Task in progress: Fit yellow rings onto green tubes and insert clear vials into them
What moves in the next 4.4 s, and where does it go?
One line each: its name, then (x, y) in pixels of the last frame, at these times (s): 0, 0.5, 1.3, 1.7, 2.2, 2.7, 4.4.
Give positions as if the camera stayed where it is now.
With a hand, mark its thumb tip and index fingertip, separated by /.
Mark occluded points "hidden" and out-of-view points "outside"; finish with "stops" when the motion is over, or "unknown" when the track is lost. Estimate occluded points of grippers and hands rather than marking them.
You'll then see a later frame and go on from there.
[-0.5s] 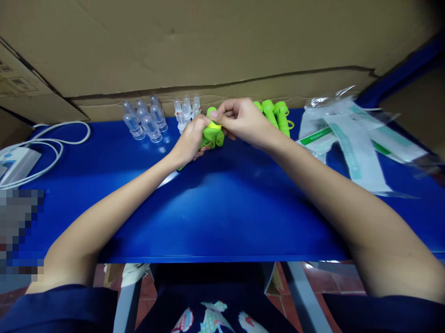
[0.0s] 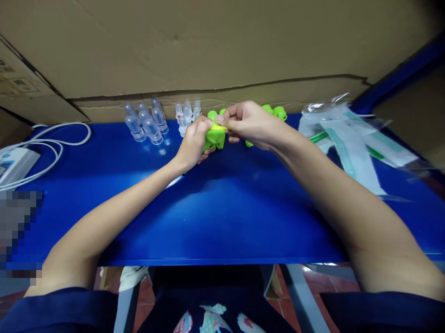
green tube: (209, 142) (205, 141) (204, 138) (205, 137) (200, 138) (199, 141) (203, 138)
yellow ring: (218, 128) (214, 123) (211, 127) (212, 128) (205, 118) stops
left hand: (213, 107)/(217, 124) (206, 105)/(215, 120) (204, 111)/(207, 117) (204, 109)/(205, 117) (198, 102)/(205, 113) (197, 102)/(209, 115) (196, 107)/(205, 108)
right hand: (207, 122)/(223, 126) (203, 120)/(219, 124) (204, 110)/(211, 111) (207, 113)/(209, 123) (206, 123)/(210, 120) (203, 121)/(213, 118) (207, 117)/(199, 110)

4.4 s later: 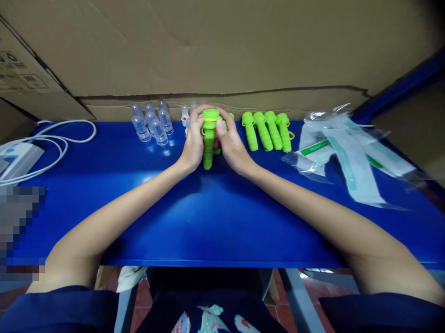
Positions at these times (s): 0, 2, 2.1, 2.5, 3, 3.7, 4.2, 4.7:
green tube: (209, 141) (211, 138) (211, 137) (215, 139) (217, 137) (215, 137) (208, 140) (205, 141)
left hand: (204, 110)/(212, 112) (208, 116)/(207, 115) (209, 117)/(207, 116) (218, 120)/(211, 123) (213, 112)/(210, 124) (219, 120)/(210, 124) (213, 115)/(213, 125) (208, 119)/(208, 126)

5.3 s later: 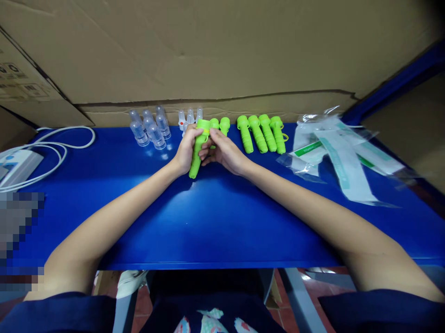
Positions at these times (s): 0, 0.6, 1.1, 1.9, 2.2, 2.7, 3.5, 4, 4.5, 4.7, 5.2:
green tube: (198, 149) (203, 150) (201, 152) (198, 151) (198, 152) (198, 153) (203, 149) (205, 150) (206, 151) (206, 151) (203, 138)
yellow ring: (203, 131) (211, 133) (208, 135) (202, 132) (202, 134) (203, 135) (205, 132) (205, 133) (207, 134) (207, 134) (202, 122)
left hand: (202, 128)/(204, 133) (204, 129)/(215, 143) (203, 129)/(211, 144) (201, 121)/(206, 142) (198, 123)/(203, 143) (199, 128)/(208, 145) (193, 119)/(209, 143) (196, 119)/(210, 146) (201, 125)/(212, 143) (200, 121)/(212, 144) (200, 121)/(206, 126)
right hand: (205, 123)/(202, 135) (207, 120)/(215, 131) (204, 131)/(206, 131) (205, 131)/(202, 136) (204, 133)/(201, 137) (204, 135)/(204, 137) (204, 133)/(199, 124) (205, 132)/(202, 132) (206, 131)/(198, 130) (205, 132)/(199, 131) (209, 123)/(204, 132)

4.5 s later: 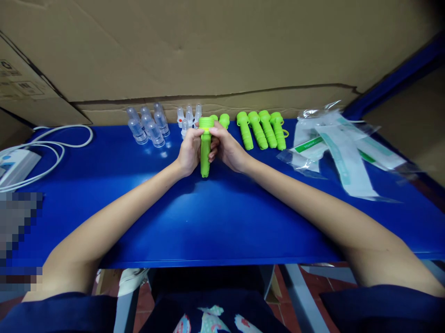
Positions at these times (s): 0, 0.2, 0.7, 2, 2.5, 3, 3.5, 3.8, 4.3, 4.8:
green tube: (206, 148) (206, 148) (203, 135) (219, 139) (216, 145) (207, 142) (209, 145) stops
yellow ring: (207, 130) (206, 131) (201, 119) (219, 126) (216, 132) (205, 127) stops
left hand: (199, 122)/(211, 140) (199, 118)/(211, 141) (199, 118)/(205, 122) (211, 122)/(215, 125) (211, 129)/(212, 130) (201, 122)/(213, 121) (205, 124)/(219, 124) stops
right hand: (205, 128)/(197, 127) (204, 129)/(198, 128) (208, 119)/(203, 129) (201, 153)/(209, 147) (193, 153)/(207, 155) (186, 146)/(198, 149) (188, 144)/(201, 153) (191, 142)/(202, 151) (194, 155)/(201, 154) (197, 158)/(202, 155)

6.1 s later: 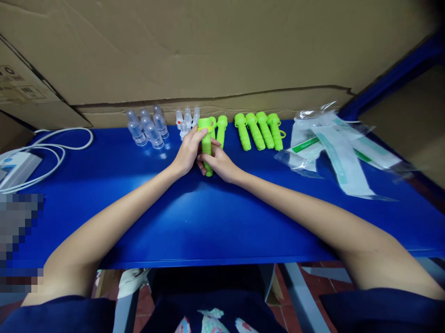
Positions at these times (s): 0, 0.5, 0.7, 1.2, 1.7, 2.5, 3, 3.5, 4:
left hand: (208, 128)/(215, 128) (206, 125)/(216, 125) (204, 128)/(215, 124) (207, 126)/(217, 131) (210, 123)/(208, 127) (210, 119)/(210, 137) (216, 125)/(213, 138) (215, 124)/(214, 138) (205, 118)/(215, 143)
right hand: (195, 158)/(200, 158) (195, 159)/(199, 157) (196, 160)/(199, 159) (190, 148)/(200, 153) (201, 139)/(205, 141) (197, 139)/(206, 142) (201, 135)/(207, 140) (202, 133)/(204, 140) (208, 133)/(206, 143)

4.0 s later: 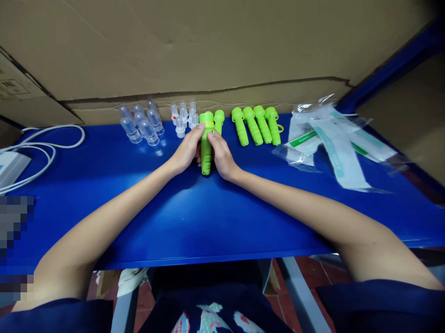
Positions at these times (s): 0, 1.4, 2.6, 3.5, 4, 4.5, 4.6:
green tube: (207, 144) (205, 145) (207, 145) (231, 122) (228, 129) stops
yellow ring: (208, 124) (205, 126) (209, 127) (234, 106) hidden hidden hidden
left hand: (200, 113)/(211, 139) (201, 115)/(212, 142) (211, 117)/(211, 129) (202, 126)/(209, 132) (205, 128)/(212, 137) stops
right hand: (203, 128)/(202, 138) (207, 127)/(196, 136) (201, 131)/(201, 138) (220, 121)/(234, 127) (226, 123)/(230, 126) (208, 141)/(208, 138) (207, 144)/(208, 138)

